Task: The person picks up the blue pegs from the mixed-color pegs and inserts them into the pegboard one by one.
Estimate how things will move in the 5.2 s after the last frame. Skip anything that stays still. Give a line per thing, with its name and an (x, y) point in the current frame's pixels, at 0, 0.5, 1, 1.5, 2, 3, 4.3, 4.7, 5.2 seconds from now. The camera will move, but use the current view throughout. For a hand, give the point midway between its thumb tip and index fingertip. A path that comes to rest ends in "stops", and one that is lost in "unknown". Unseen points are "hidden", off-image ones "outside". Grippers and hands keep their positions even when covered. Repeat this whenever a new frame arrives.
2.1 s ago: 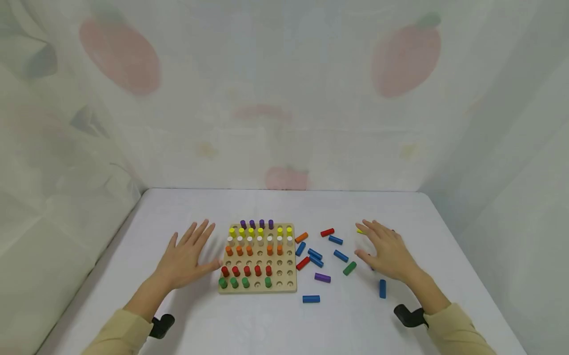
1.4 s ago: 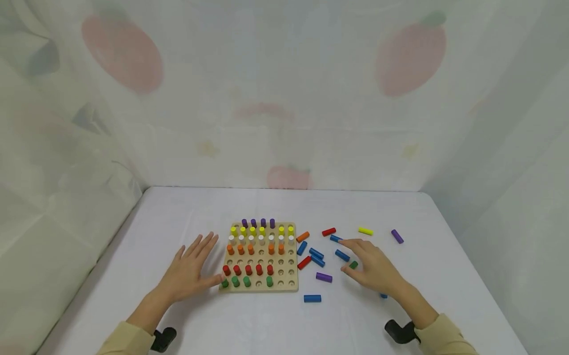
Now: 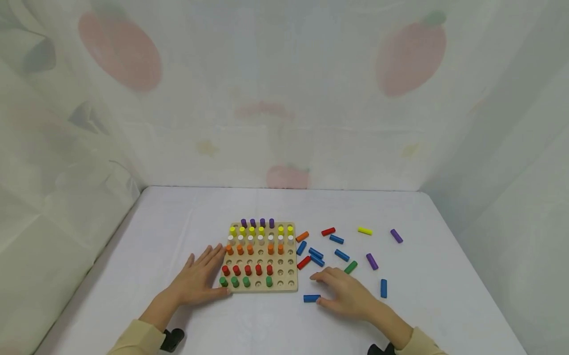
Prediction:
blue peg: (311, 298) (311, 298) (312, 298) (312, 297) (311, 295) (304, 270) (268, 250) (257, 250) (244, 250)
right hand: (307, 292) (304, 298) (300, 301) (301, 301) (301, 300) (293, 272) (258, 252) (246, 252) (233, 251)

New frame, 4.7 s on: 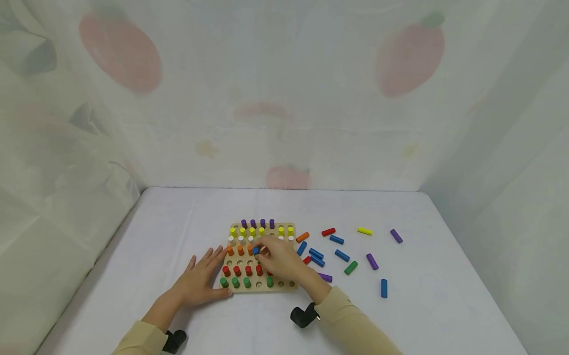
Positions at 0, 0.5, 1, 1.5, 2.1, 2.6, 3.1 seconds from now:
blue peg: (257, 250) (244, 251) (233, 255) (229, 257) stops
right hand: (246, 253) (233, 252) (223, 256) (219, 257) (219, 257) (222, 257) (236, 255)

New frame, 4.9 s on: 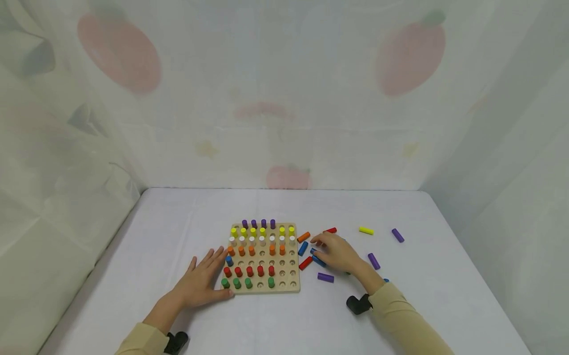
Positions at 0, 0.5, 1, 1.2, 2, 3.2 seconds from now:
blue peg: (317, 252) (320, 251) (320, 249) (319, 248) (315, 240) (284, 231)
right hand: (306, 250) (310, 252) (310, 251) (309, 251) (305, 242) (276, 232)

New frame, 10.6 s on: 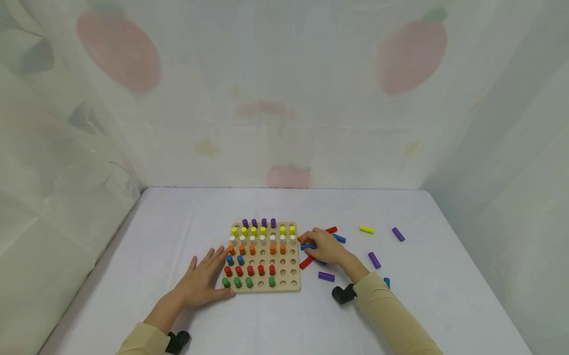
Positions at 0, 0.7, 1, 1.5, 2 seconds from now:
blue peg: (308, 247) (309, 243) (306, 241) (299, 232) (285, 234)
right hand: (297, 249) (297, 246) (295, 242) (289, 234) (276, 236)

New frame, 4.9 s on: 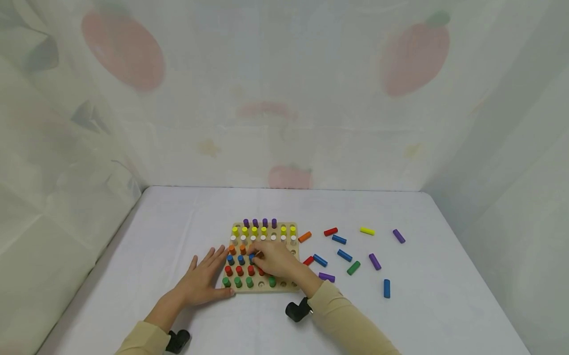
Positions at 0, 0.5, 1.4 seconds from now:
right hand: (243, 259) (242, 258) (253, 248)

